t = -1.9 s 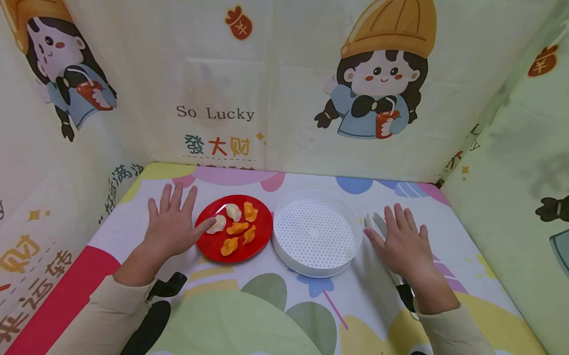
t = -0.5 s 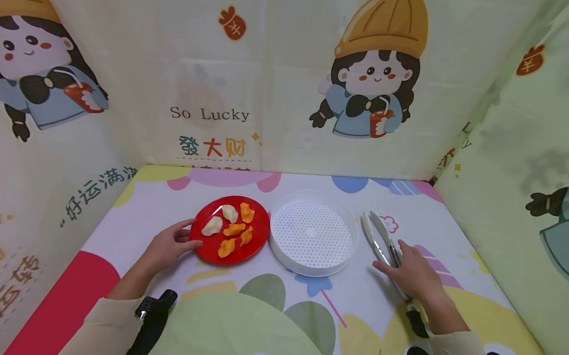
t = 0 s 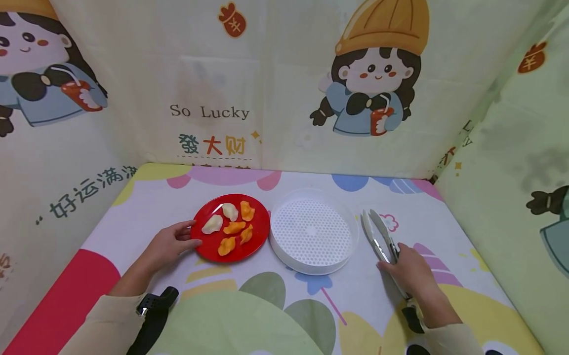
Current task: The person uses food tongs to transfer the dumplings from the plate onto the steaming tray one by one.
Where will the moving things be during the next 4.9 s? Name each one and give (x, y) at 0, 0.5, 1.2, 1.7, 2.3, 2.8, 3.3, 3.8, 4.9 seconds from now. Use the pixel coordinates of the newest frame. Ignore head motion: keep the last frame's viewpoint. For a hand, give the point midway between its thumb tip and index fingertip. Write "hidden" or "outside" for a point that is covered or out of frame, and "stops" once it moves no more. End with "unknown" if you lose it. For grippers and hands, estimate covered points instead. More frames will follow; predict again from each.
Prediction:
metal food tongs: (387, 248) (387, 239) (347, 229) (297, 235) (292, 233) (286, 231) (284, 233) (287, 231) (349, 216)
orange dumpling: (246, 234) (246, 234) (246, 234) (246, 234) (246, 234) (246, 234) (245, 235) (244, 231) (306, 203)
right hand: (392, 257) (399, 250) (362, 236) (315, 240) (304, 236) (297, 234) (294, 237) (297, 234) (360, 220)

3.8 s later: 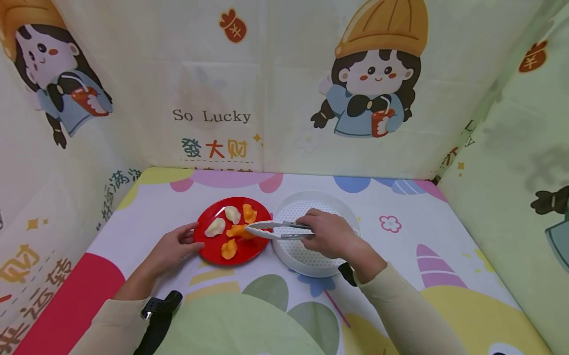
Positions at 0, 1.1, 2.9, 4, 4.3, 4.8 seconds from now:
metal food tongs: (287, 231) (348, 214) (352, 213) (303, 232) (289, 239) (274, 247)
orange dumpling: (246, 233) (307, 204) (320, 204) stops
right hand: (299, 236) (362, 221) (366, 220) (318, 238) (303, 245) (287, 255)

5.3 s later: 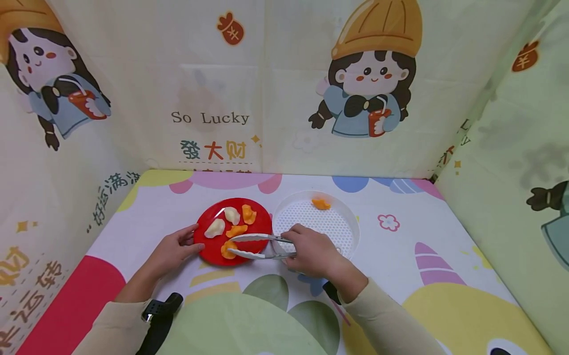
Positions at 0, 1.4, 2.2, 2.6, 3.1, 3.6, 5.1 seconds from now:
metal food tongs: (269, 247) (266, 247) (264, 244) (257, 250) (265, 245) (259, 246) (258, 241)
right hand: (282, 255) (279, 257) (278, 253) (271, 260) (278, 255) (272, 254) (271, 247)

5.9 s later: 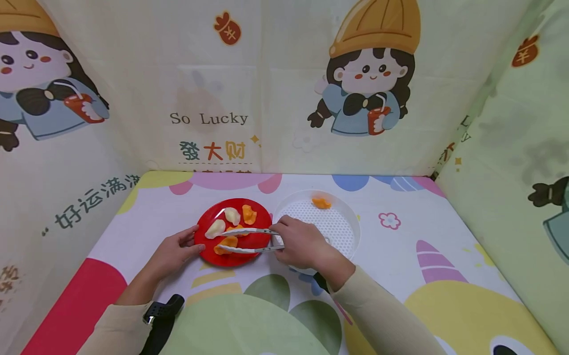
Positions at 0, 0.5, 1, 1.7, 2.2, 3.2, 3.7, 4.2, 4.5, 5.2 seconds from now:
orange dumpling: (226, 245) (227, 244) (231, 246) (231, 247) (231, 247) (225, 258) (231, 239) (230, 240) (229, 240) (227, 246)

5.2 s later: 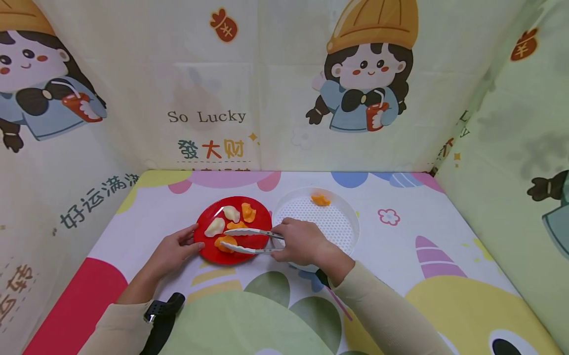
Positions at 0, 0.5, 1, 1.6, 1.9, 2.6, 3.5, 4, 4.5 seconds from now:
metal food tongs: (262, 242) (261, 244) (261, 246) (260, 245) (262, 245) (265, 236) (322, 212) (336, 208) (337, 208)
orange dumpling: (226, 244) (225, 245) (224, 247) (224, 246) (223, 247) (226, 237) (281, 204) (301, 200) (305, 200)
right hand: (271, 250) (271, 252) (270, 254) (270, 255) (269, 255) (273, 246) (332, 220) (348, 217) (349, 216)

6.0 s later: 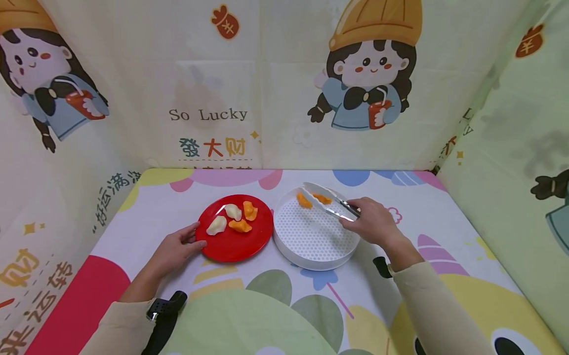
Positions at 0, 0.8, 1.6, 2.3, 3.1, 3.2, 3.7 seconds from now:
metal food tongs: (334, 203) (305, 214) (275, 226) (271, 229) stops
right hand: (345, 214) (314, 222) (284, 235) (279, 239) stops

